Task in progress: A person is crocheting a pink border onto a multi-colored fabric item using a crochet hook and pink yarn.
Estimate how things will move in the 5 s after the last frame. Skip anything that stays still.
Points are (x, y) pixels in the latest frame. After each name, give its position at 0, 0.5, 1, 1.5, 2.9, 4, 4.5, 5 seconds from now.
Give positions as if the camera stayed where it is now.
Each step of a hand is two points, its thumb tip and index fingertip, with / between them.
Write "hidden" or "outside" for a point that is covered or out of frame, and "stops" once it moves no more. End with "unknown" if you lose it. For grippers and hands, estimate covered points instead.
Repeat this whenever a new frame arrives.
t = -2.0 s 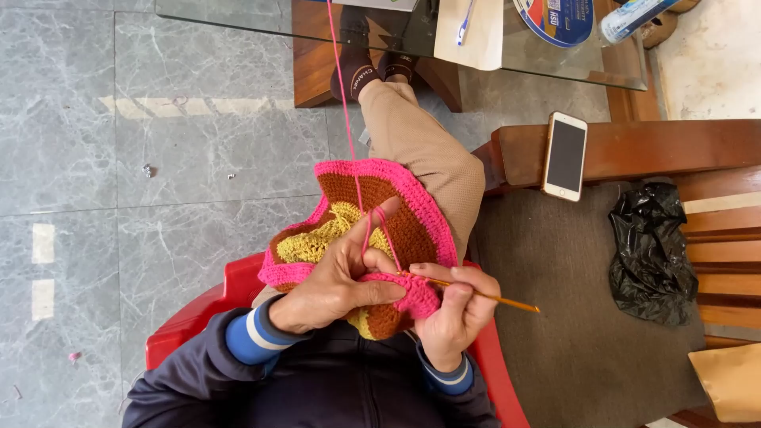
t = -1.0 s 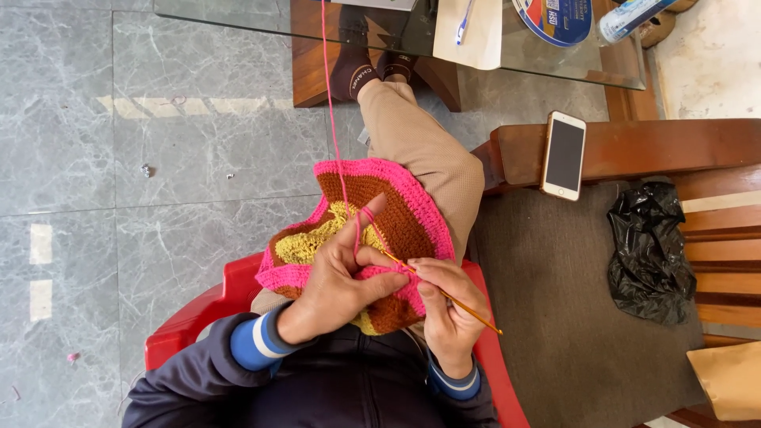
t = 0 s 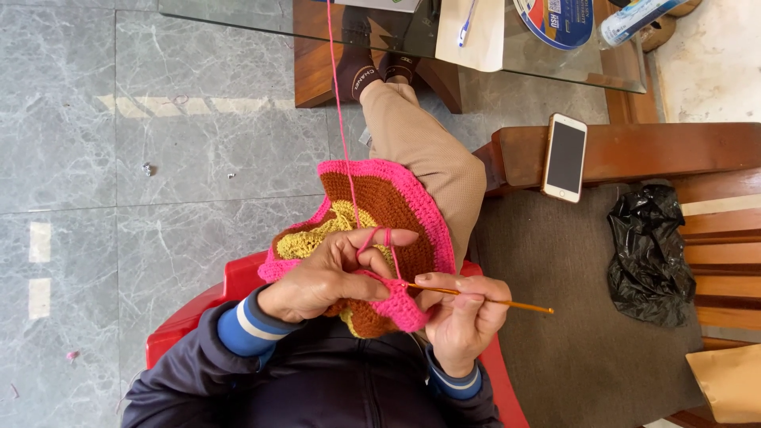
orange crochet hook: (480, 297) (436, 301) (451, 294) (474, 291) (449, 284) (413, 315) (465, 302) (425, 301)
pink, brown and yellow crocheted hat: (363, 244) (362, 240) (361, 243) (366, 244) (364, 244) (342, 254) (343, 256) (346, 244)
pink yarn strand: (346, 149) (346, 147) (350, 148) (355, 151) (346, 153) (342, 158) (330, 154) (344, 155)
left hand: (390, 293)/(414, 237) (410, 288)/(399, 214) (408, 294)/(407, 218) (397, 298)/(419, 233) (404, 291)/(421, 231) (396, 295)/(408, 233) (389, 285)/(388, 265) (404, 290)/(390, 216)
right hand: (476, 297)/(466, 285) (418, 285)/(421, 273) (443, 287)/(438, 280) (467, 293)/(464, 282) (445, 281)/(446, 278) (408, 300)/(404, 303) (462, 297)/(459, 293) (415, 291)/(416, 279)

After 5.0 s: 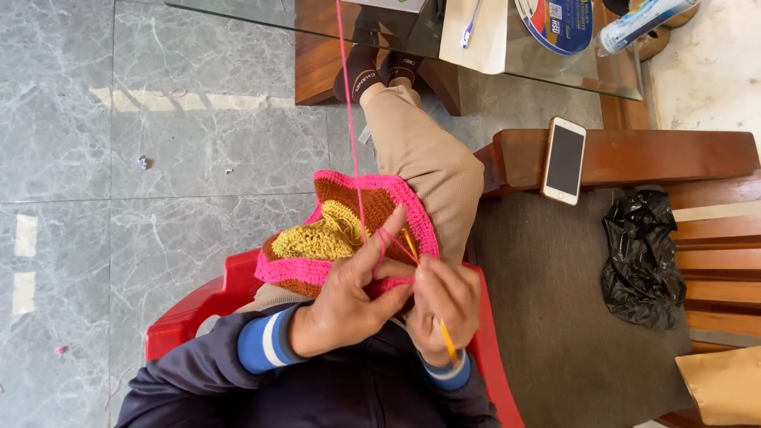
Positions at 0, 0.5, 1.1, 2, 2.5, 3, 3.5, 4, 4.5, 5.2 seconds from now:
orange crochet hook: (432, 295) (461, 320) (474, 277) (429, 297) (471, 311) (458, 315) (476, 324) (470, 303) (479, 283) (456, 274)
pink yarn strand: (354, 149) (341, 149) (336, 147) (346, 147) (342, 147) (347, 144) (346, 147) (348, 150) (340, 148) (344, 139)
left hand: (410, 284)/(398, 210) (399, 284)/(415, 228) (392, 257)/(392, 271) (407, 291)/(394, 191) (387, 297)/(419, 214) (406, 299)/(417, 211) (386, 296)/(424, 235) (390, 292)/(422, 240) (403, 293)/(419, 236) (410, 283)/(414, 214)
right hand: (422, 285)/(423, 274) (458, 314)/(456, 301) (480, 275)/(469, 275) (425, 292)/(423, 286) (468, 313)/(462, 297) (455, 311)/(450, 300) (473, 326)/(468, 317) (471, 299)/(465, 297) (488, 282)/(471, 274) (455, 270)/(443, 264)

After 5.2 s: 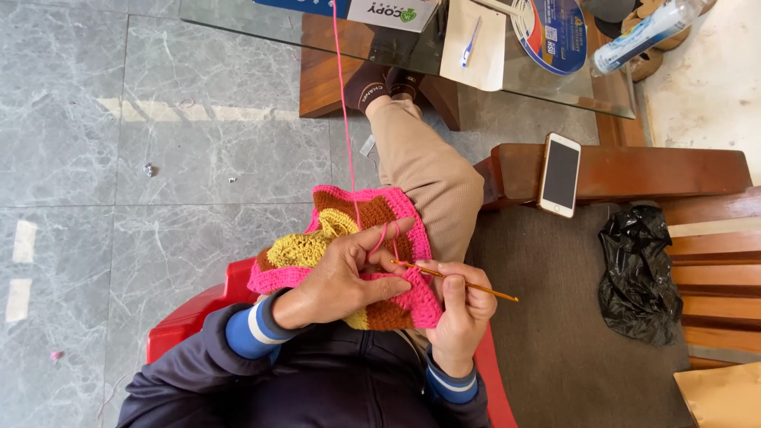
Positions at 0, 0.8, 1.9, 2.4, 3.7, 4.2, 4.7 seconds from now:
orange crochet hook: (455, 281) (463, 273) (461, 286) (426, 314) (459, 279) (470, 292) (415, 302)
left hand: (411, 288)/(415, 222) (410, 286)/(405, 200) (413, 300)/(415, 218) (417, 294)/(404, 223) (397, 299)/(421, 242) (392, 296)/(421, 253) (404, 284)/(410, 230)
right hand: (455, 276)/(443, 271) (472, 270)/(462, 268) (471, 288)/(460, 283) (415, 293)/(419, 288) (467, 277)/(451, 273) (465, 284)/(452, 285) (409, 296)/(409, 288)

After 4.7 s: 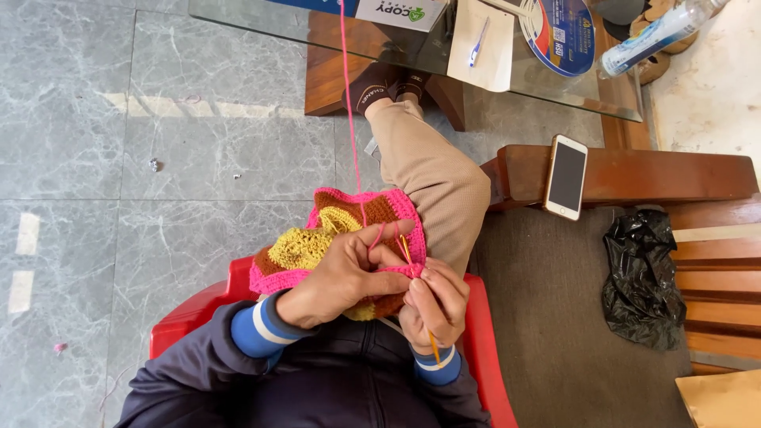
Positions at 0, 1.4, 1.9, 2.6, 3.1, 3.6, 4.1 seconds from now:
orange crochet hook: (421, 300) (396, 198) (448, 283) (469, 271) (465, 289) (490, 301) (447, 301)
pink, brown and yellow crocheted hat: (347, 252) (395, 220) (395, 238) (400, 237) (403, 239) (411, 238) (401, 233)
pink yarn strand: (354, 149) (291, 116) (351, 141) (345, 147) (355, 149) (331, 148) (361, 148)
left hand: (410, 281)/(417, 228) (332, 217)/(327, 200) (419, 282)/(422, 273) (386, 236)/(406, 209) (367, 275)/(348, 272) (388, 224)/(368, 226) (420, 274)/(389, 187)
right hand: (414, 294)/(415, 286) (465, 203)/(454, 194) (503, 321)/(538, 281) (472, 266)/(453, 266) (463, 284)/(445, 284) (490, 297)/(477, 288) (433, 286)/(432, 279)

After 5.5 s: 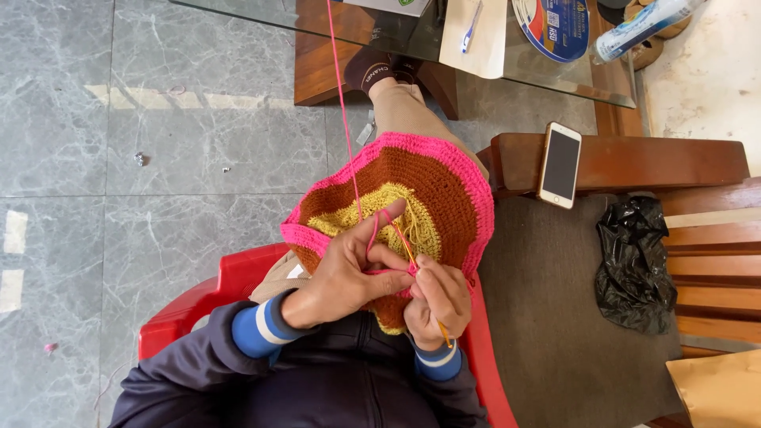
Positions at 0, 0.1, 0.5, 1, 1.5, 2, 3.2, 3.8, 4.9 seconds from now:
orange crochet hook: (422, 285) (426, 288) (459, 316) (469, 319) (445, 291) (489, 295) (471, 284) (435, 309) (471, 301)
pink yarn strand: (348, 143) (351, 143) (344, 143) (349, 143) (347, 143) (345, 145) (340, 144) (337, 144) (322, 143)
left hand: (418, 287)/(407, 203) (415, 290)/(413, 211) (398, 282)/(416, 229) (401, 288)/(423, 235) (410, 295)/(426, 240) (363, 263)/(329, 284) (403, 284)/(413, 212) (404, 276)/(399, 214) (394, 245)/(397, 221)
right hand: (411, 285)/(418, 275) (414, 295)/(418, 282) (459, 321)/(459, 308) (469, 320)/(467, 311) (449, 288)/(440, 285) (508, 287)/(486, 293) (488, 283)/(470, 279) (424, 307)/(426, 291) (490, 294)/(471, 295)

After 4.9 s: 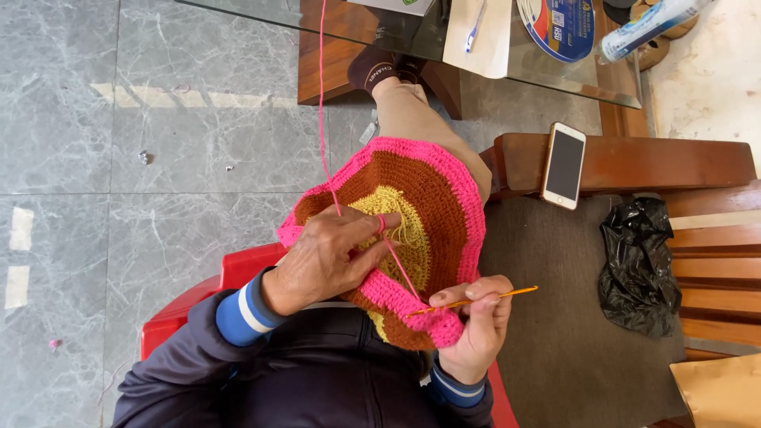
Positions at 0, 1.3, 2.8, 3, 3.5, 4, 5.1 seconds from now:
orange crochet hook: (473, 301) (466, 300) (480, 305) (467, 326) (466, 311) (450, 301) (440, 298)
pink yarn strand: (323, 143) (356, 140) (329, 141) (330, 140) (361, 141) (355, 141) (354, 141)
left hand: (395, 245)/(399, 220) (414, 292)/(392, 189) (385, 231)/(383, 232) (396, 261)/(380, 253) (419, 303)/(415, 215) (407, 297)/(422, 219) (416, 287)/(388, 194)
right hand: (492, 294)/(473, 294) (478, 305)/(468, 293) (496, 298)/(477, 298) (479, 319)/(458, 319) (474, 314)/(468, 301) (453, 305)/(450, 295) (432, 283)/(423, 273)

